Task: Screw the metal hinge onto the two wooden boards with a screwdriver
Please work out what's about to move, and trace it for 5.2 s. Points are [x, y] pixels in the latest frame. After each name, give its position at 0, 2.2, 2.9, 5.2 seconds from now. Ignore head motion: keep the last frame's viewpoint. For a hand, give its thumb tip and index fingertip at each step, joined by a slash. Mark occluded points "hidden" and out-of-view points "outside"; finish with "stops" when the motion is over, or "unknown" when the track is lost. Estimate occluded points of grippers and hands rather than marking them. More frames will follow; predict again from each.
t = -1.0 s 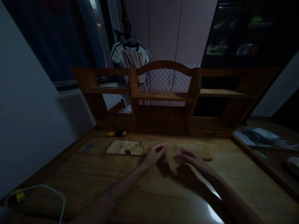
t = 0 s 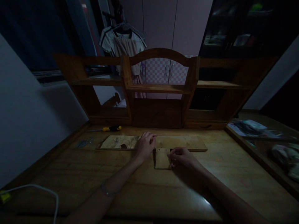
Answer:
metal hinge: [82, 144] [82, 144] [82, 144] [86, 133]
left hand: [154, 137]/[157, 137] [157, 164]/[163, 142] [158, 162]/[163, 141] [90, 131]/[82, 134]

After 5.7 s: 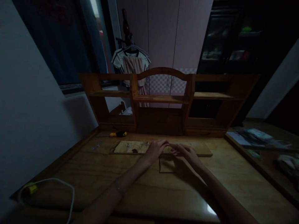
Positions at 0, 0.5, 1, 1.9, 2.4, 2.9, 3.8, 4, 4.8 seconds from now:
metal hinge: [169, 145] [170, 149] [171, 149] [170, 150] [171, 150] [171, 149] [172, 150] [172, 150] [175, 147]
left hand: [169, 145]/[170, 146] [169, 146]/[168, 144] [171, 149]/[169, 146] [173, 151]/[172, 148] [174, 153]/[173, 148] [170, 148]/[172, 147] stops
right hand: [178, 145]/[172, 149] [174, 148]/[173, 150] [176, 149]/[176, 149] [175, 154]/[170, 151] [175, 155]/[171, 151] [175, 154]/[174, 150] [176, 152]/[174, 151] [176, 152]/[173, 150] [178, 150]/[176, 149]

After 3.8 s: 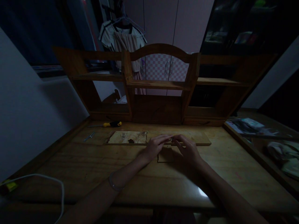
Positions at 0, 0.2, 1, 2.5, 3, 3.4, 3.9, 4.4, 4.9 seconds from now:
left hand: [167, 141]/[173, 137] [169, 141]/[173, 137] [167, 140]/[171, 139] [169, 141]/[169, 143] [169, 142]/[170, 144] [166, 137]/[167, 141] [164, 137]/[165, 143] [164, 135]/[164, 137] [164, 136]/[165, 138]

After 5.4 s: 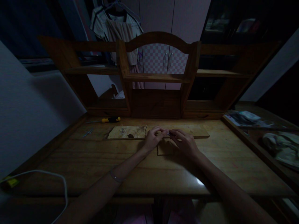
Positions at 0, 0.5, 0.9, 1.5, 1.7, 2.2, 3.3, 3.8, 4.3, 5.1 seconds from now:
metal hinge: [168, 133] [168, 134] [164, 136] [162, 137] stops
left hand: [167, 131]/[167, 133] [167, 133]/[168, 132] [160, 123]/[160, 126] [162, 133]/[161, 131] [162, 133]/[161, 131] [159, 129]/[159, 130] [142, 118]/[140, 120] [93, 123]/[88, 125] [95, 120]/[91, 123] [162, 129]/[161, 127]
right hand: [172, 136]/[169, 133] [173, 134]/[170, 132] [167, 135]/[166, 135] [166, 134]/[166, 135] [166, 136]/[163, 135] [166, 138]/[162, 137] stops

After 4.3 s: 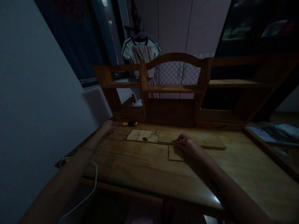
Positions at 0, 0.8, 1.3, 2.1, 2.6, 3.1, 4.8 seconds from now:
yellow and black screwdriver: [128, 124] [128, 124] [128, 124] [128, 124] [128, 124] [128, 124] [128, 104]
small metal screw: hidden [172, 134] [173, 139] [173, 140] [173, 140] [173, 140] hidden
left hand: [119, 123]/[116, 125] [173, 135]/[173, 134] [172, 140]/[176, 138] stops
right hand: [177, 144]/[174, 143] [177, 144]/[174, 144] [177, 144]/[174, 143] [177, 144]/[174, 143] [177, 144]/[174, 143] [177, 144]/[174, 142] [135, 108]/[135, 103]

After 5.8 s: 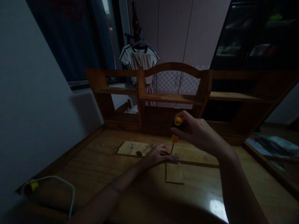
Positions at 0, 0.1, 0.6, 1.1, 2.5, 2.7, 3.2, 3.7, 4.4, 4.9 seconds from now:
right hand: [173, 130]/[178, 124] [172, 130]/[178, 125] [170, 131]/[175, 126] [171, 131]/[175, 126] [174, 132]/[172, 124] [174, 132]/[173, 124] [172, 130]/[178, 127] [174, 129]/[175, 125] [171, 129]/[172, 125] [175, 129]/[170, 123]

